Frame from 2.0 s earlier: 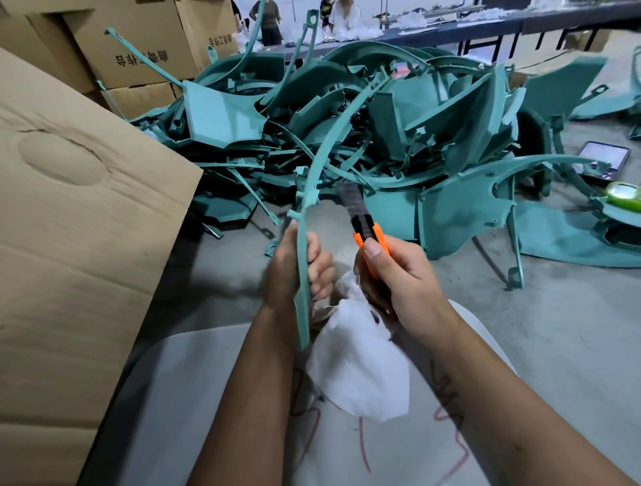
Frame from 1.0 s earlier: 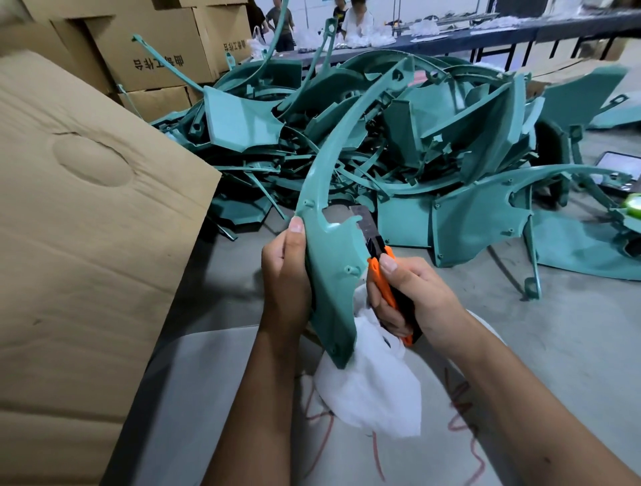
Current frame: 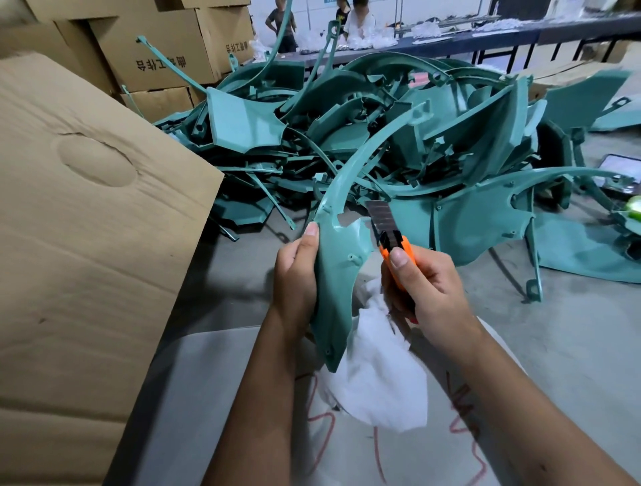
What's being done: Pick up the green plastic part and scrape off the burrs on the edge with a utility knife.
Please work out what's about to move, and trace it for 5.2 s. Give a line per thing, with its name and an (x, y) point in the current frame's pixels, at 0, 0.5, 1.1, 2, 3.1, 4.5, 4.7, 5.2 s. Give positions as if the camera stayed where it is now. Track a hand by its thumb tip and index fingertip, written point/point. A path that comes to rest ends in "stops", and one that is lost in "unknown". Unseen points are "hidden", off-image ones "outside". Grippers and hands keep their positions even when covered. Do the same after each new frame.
curved green plastic part: (339, 253) (341, 250) (331, 241) (327, 240) (306, 241) (306, 250) (298, 249) (268, 242)
orange utility knife: (395, 253) (392, 252) (388, 251) (388, 249) (389, 263) (379, 267) (378, 270) (365, 288)
left hand: (317, 224)/(342, 248) (319, 225)/(349, 256) (309, 223)/(342, 248) (305, 223)/(335, 254) (266, 224)/(292, 250) (260, 225)/(280, 265) (248, 228)/(275, 262) (232, 234)/(258, 246)
right hand: (391, 249)/(399, 292) (389, 245)/(397, 289) (388, 243)/(396, 285) (383, 241)/(399, 280) (377, 263)/(403, 288) (372, 269)/(367, 266) (370, 273)/(367, 269) (357, 286)/(349, 282)

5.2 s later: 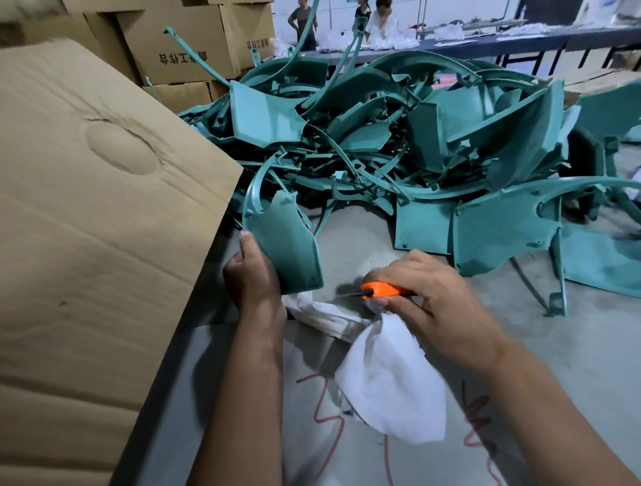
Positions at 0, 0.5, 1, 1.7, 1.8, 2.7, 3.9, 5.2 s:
curved green plastic part: (283, 238) (314, 238) (291, 231) (351, 182) (351, 184) (342, 208) (365, 210) (386, 265)
orange utility knife: (381, 291) (379, 269) (365, 288) (430, 243) (412, 254) (451, 245) (498, 228) (484, 261)
left hand: (248, 229)/(273, 242) (279, 221)/(304, 238) (272, 232)/(291, 255) (339, 221)/(327, 200) (341, 220)/(330, 201) (334, 229)/(330, 213) (348, 238)/(345, 208) (355, 255)/(368, 248)
right hand: (373, 289)/(365, 284) (374, 273)/(366, 264) (360, 285)/(352, 279) (426, 240)/(427, 262) (404, 250)/(409, 269) (439, 238)/(452, 265) (484, 218)/(483, 256) (492, 209)/(471, 254)

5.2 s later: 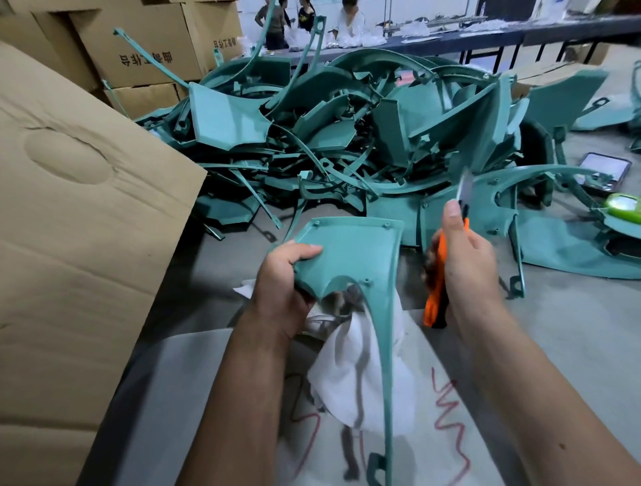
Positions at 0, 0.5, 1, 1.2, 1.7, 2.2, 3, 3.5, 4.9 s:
curved green plastic part: (356, 261) (338, 250) (318, 235) (306, 236) (332, 242) (336, 240) (332, 241) (297, 235) (277, 216)
orange utility knife: (447, 251) (409, 239) (394, 248) (386, 256) (420, 225) (408, 229) (404, 235) (372, 258) (390, 241)
left hand: (325, 253)/(337, 245) (301, 246)/(309, 243) (296, 244)/(301, 239) (284, 248)/(290, 242) (303, 247)/(315, 235) (306, 247)/(316, 234) (303, 244)/(312, 234) (274, 251)/(272, 247) (265, 241)/(267, 236)
right hand: (451, 201)/(435, 245) (395, 234)/(410, 252) (375, 244)/(386, 265) (367, 251)/(380, 274) (417, 227)/(410, 239) (409, 233)/(405, 242) (398, 235)/(397, 245) (365, 263)/(351, 250) (386, 249)/(382, 221)

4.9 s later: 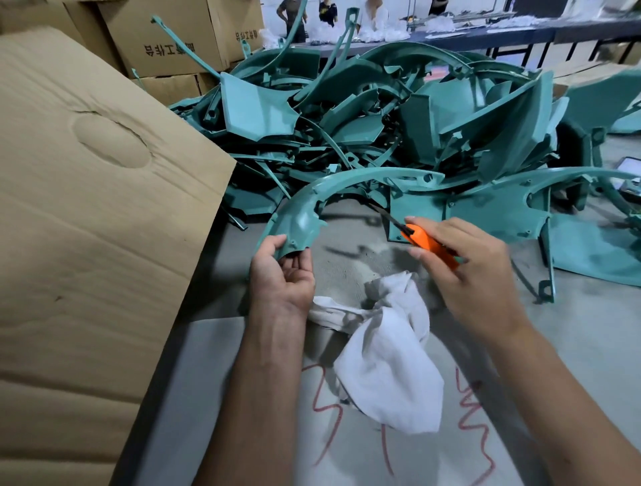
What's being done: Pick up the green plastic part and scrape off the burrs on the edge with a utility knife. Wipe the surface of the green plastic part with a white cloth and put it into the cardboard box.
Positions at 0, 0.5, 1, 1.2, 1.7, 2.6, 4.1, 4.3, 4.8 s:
curved green plastic part: (303, 208) (292, 195) (296, 180) (295, 183) (376, 191) (348, 198) (380, 258) (373, 262) (344, 250)
orange utility knife: (420, 238) (505, 300) stops
white cloth: (389, 361) (389, 361) (394, 301) (487, 257) (429, 241) (452, 238) (469, 222) (434, 235) (471, 224)
left hand: (290, 232)/(293, 228) (281, 218)/(284, 206) (291, 217)/(288, 194) (288, 219)/(289, 194) (382, 234)/(375, 208) (330, 215)/(335, 220) (367, 263)/(361, 277) (361, 267)/(356, 277) (324, 259)/(326, 259)
right hand: (413, 246)/(410, 217) (408, 245)/(418, 230) (380, 287)/(382, 279) (455, 225)/(452, 233) (419, 227)/(409, 230) (446, 216)/(417, 216) (449, 215)/(443, 213) (413, 235)/(413, 226) (453, 217)/(449, 213)

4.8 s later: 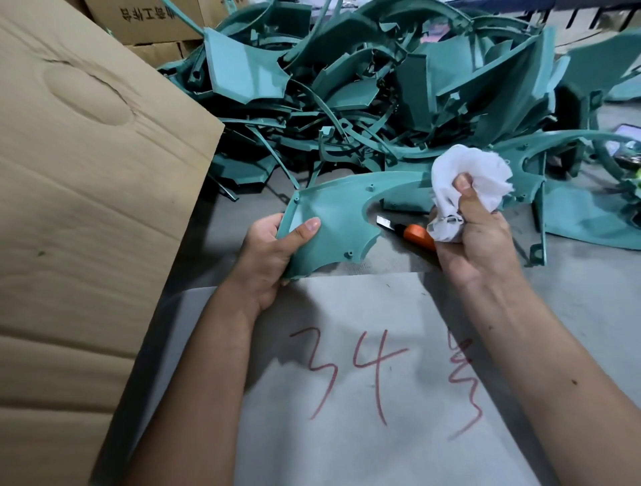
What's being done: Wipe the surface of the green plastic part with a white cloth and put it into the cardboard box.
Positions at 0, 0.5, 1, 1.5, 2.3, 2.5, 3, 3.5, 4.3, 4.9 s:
curved green plastic part: (339, 215) (295, 187) (310, 208) (357, 300) (346, 278) (323, 254) (300, 194) (284, 201) (268, 199) (368, 251)
white cloth: (467, 184) (479, 193) (495, 178) (398, 222) (388, 236) (392, 236) (391, 212) (374, 219) (425, 193) (409, 213)
left hand: (318, 225)/(320, 226) (277, 198)/(281, 194) (291, 217)/(294, 216) (340, 270)/(345, 266) (324, 242)/(325, 242) (293, 230)/(294, 228) (275, 180)/(297, 184) (285, 208)/(276, 202) (259, 206)/(263, 201) (333, 217)/(362, 230)
right hand: (449, 179)/(445, 177) (464, 186)/(462, 191) (474, 170)/(478, 169) (392, 208)/(374, 235) (376, 239)/(362, 244) (377, 247)/(373, 252) (384, 229)/(403, 248) (374, 242)/(394, 256) (416, 204)/(410, 207) (400, 229)/(396, 233)

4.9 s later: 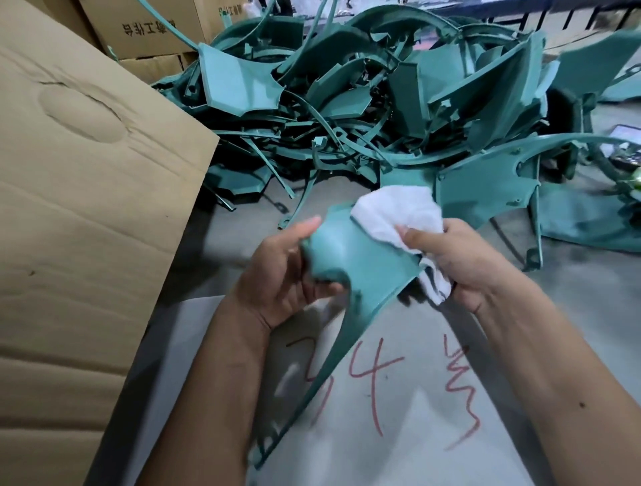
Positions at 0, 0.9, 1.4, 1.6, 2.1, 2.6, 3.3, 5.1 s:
curved green plastic part: (363, 259) (354, 205) (356, 223) (360, 235) (349, 244) (315, 209) (333, 246) outside
white cloth: (403, 220) (419, 201) (437, 184) (437, 192) (430, 207) (448, 191) (429, 189) hidden
left hand: (326, 226)/(356, 239) (359, 231)/(361, 216) (342, 245)/(352, 226) (340, 254)/(355, 240) (331, 262)/(347, 245) (297, 225)/(282, 201) (317, 223)/(324, 214) unknown
right hand: (395, 236)/(391, 240) (404, 205)/(408, 253) (425, 187)/(411, 192) (431, 189)/(410, 198) (438, 188)/(410, 202) (459, 175)/(432, 194) (420, 191)/(403, 199) outside

